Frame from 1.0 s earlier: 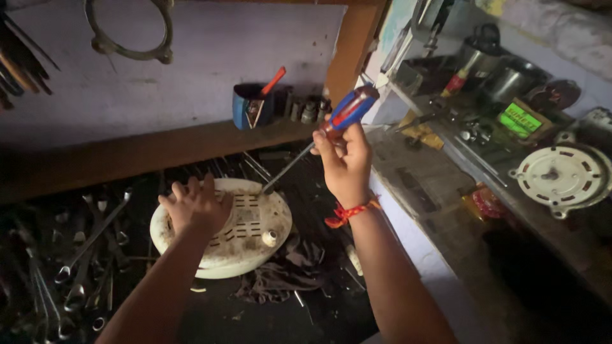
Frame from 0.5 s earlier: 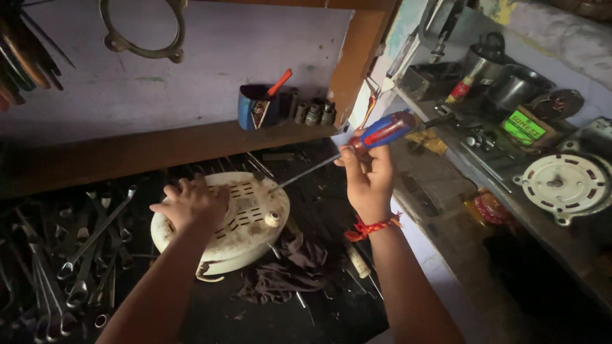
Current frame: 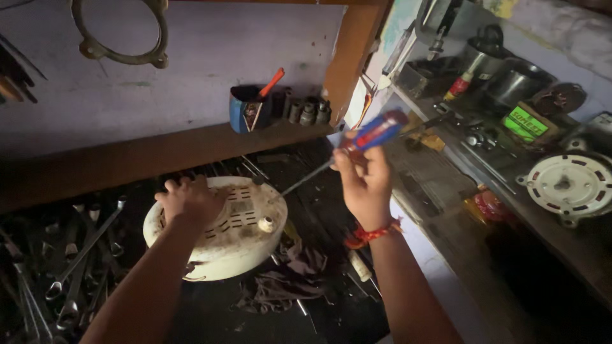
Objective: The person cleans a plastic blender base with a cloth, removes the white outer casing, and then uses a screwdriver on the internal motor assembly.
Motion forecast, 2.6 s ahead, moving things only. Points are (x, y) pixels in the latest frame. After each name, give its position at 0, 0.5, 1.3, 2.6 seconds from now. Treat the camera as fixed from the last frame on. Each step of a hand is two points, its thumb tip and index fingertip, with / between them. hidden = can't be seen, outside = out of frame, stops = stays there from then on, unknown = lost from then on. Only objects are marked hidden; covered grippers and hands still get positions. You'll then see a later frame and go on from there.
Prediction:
blue and red handled screwdriver: (346, 151) (292, 132) (322, 144) (308, 146)
right hand: (339, 155)/(348, 135) (289, 136)/(287, 121) (310, 151)/(309, 136) (289, 161)/(296, 156)

